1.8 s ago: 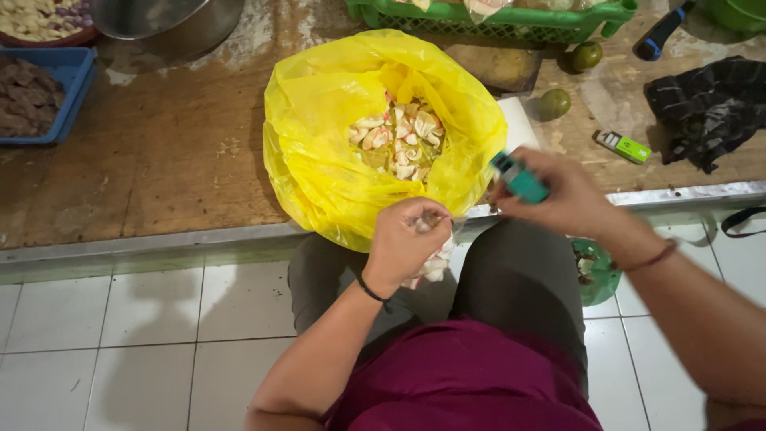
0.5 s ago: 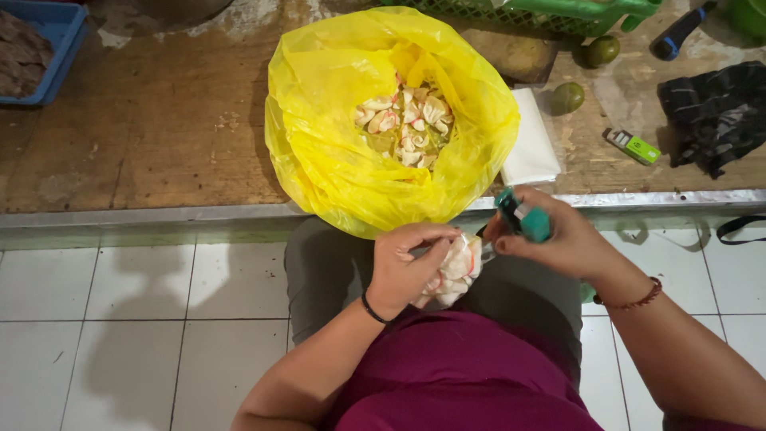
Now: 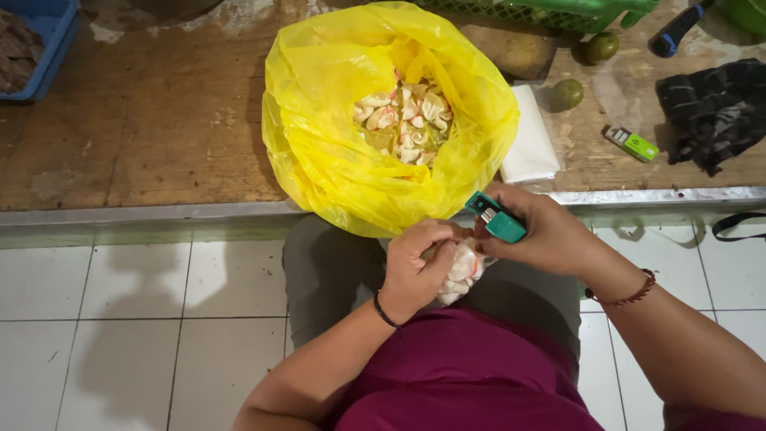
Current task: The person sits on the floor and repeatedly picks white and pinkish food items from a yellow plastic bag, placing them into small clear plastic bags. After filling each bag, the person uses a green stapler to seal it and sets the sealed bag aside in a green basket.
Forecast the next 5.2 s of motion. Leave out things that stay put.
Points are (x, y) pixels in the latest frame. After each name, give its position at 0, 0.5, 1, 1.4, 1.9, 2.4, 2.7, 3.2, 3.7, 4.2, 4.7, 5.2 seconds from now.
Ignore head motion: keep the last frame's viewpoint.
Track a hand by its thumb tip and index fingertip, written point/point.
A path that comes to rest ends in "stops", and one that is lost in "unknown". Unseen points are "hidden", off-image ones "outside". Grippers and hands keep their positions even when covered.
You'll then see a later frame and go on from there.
green stapler: (497, 218) (486, 233) (494, 233) (545, 191) (511, 239) (498, 240) (490, 236) (509, 203) (483, 214) (489, 202) (507, 239) (497, 242)
small clear bag filled with white and pink crackers: (460, 268) (459, 273) (463, 273) (467, 255) (478, 245) (393, 255) (390, 254) (457, 259) (461, 258) (455, 255) (427, 255) (390, 253)
left hand: (452, 243)/(457, 233) (455, 249)/(463, 242) (466, 246)/(465, 235) (459, 235)/(462, 227) (478, 240)/(479, 234) (475, 247)/(480, 237) (471, 244)/(476, 234) (463, 233)/(463, 228) (469, 240)/(468, 231) (466, 237)/(464, 231) (472, 240)/(469, 237) (474, 242)/(469, 245)
right hand: (483, 251)/(476, 218) (479, 256)/(474, 221) (484, 254)/(484, 224) (525, 227)/(528, 185) (512, 268)/(512, 219) (503, 260)/(507, 228) (503, 258)/(506, 235) (497, 228)/(492, 193) (475, 236)/(470, 205) (475, 233)/(475, 217) (498, 273)/(495, 219) (499, 267)/(496, 225)

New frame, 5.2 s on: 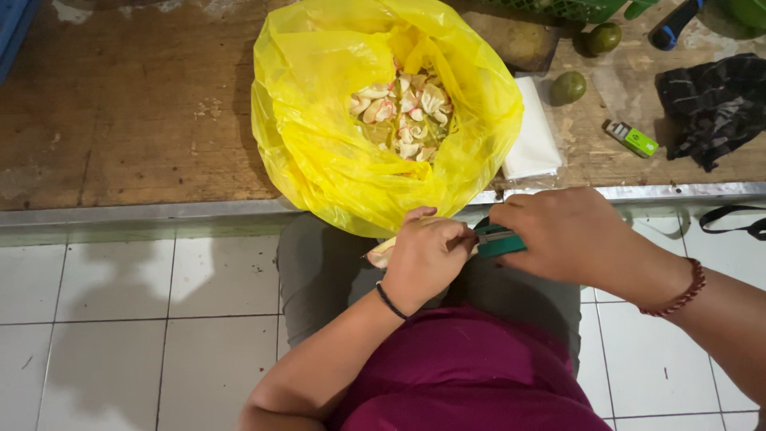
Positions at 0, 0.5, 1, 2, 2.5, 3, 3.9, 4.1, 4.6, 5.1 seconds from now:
green stapler: (498, 239) (495, 240) (496, 238) (496, 241) (497, 239) (493, 238) (569, 140) (559, 147) (570, 157) (570, 157)
small clear bag filled with white and pink crackers: (388, 251) (386, 252) (386, 256) (384, 255) (386, 252) (385, 252) (424, 229) (424, 225) (444, 207) (437, 219)
left hand: (473, 239)/(468, 242) (474, 238)/(467, 243) (475, 236)/(468, 242) (474, 237)/(472, 237) (475, 238)/(473, 240) (475, 239)/(473, 239) (419, 194)/(422, 190) (413, 187)/(417, 184) (406, 177)/(407, 169) (397, 171)/(406, 172)
right hand: (500, 265)/(497, 222) (501, 258)/(507, 224) (504, 263)/(507, 228) (505, 261)/(509, 226) (507, 268)/(512, 229) (504, 258)/(509, 232) (544, 144)/(573, 129) (536, 149)/(565, 130) (443, 239)/(450, 196) (450, 253)/(444, 227)

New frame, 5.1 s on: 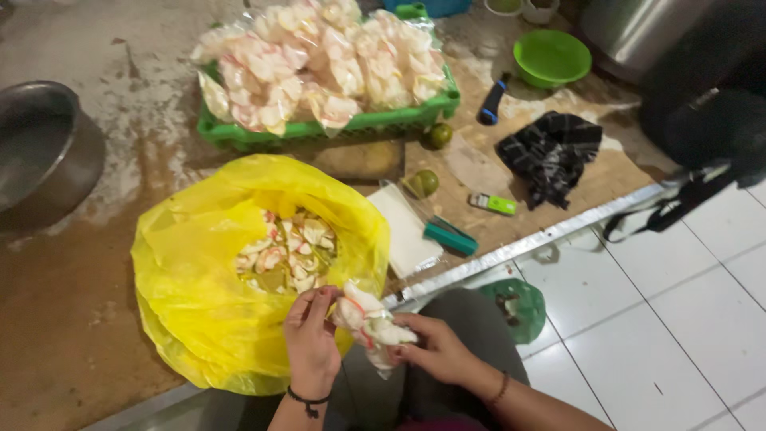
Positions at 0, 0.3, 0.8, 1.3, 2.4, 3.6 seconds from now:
small clear bag filled with white and pink crackers: (372, 324) (409, 226) (341, 77) (335, 89) stops
empty clear plastic bag: hidden hidden hidden hidden (415, 231) (325, 238)
left hand: (320, 291)/(329, 289) (270, 286)/(282, 279) (309, 294)/(314, 286) (296, 293)/(299, 285) (297, 314)/(293, 308) (283, 231)/(297, 225)
right hand: (399, 350)/(388, 324) (439, 256)/(439, 225) (336, 66)/(345, 41) (361, 91)/(366, 52) (394, 202)/(404, 182) (359, 221)/(355, 228)

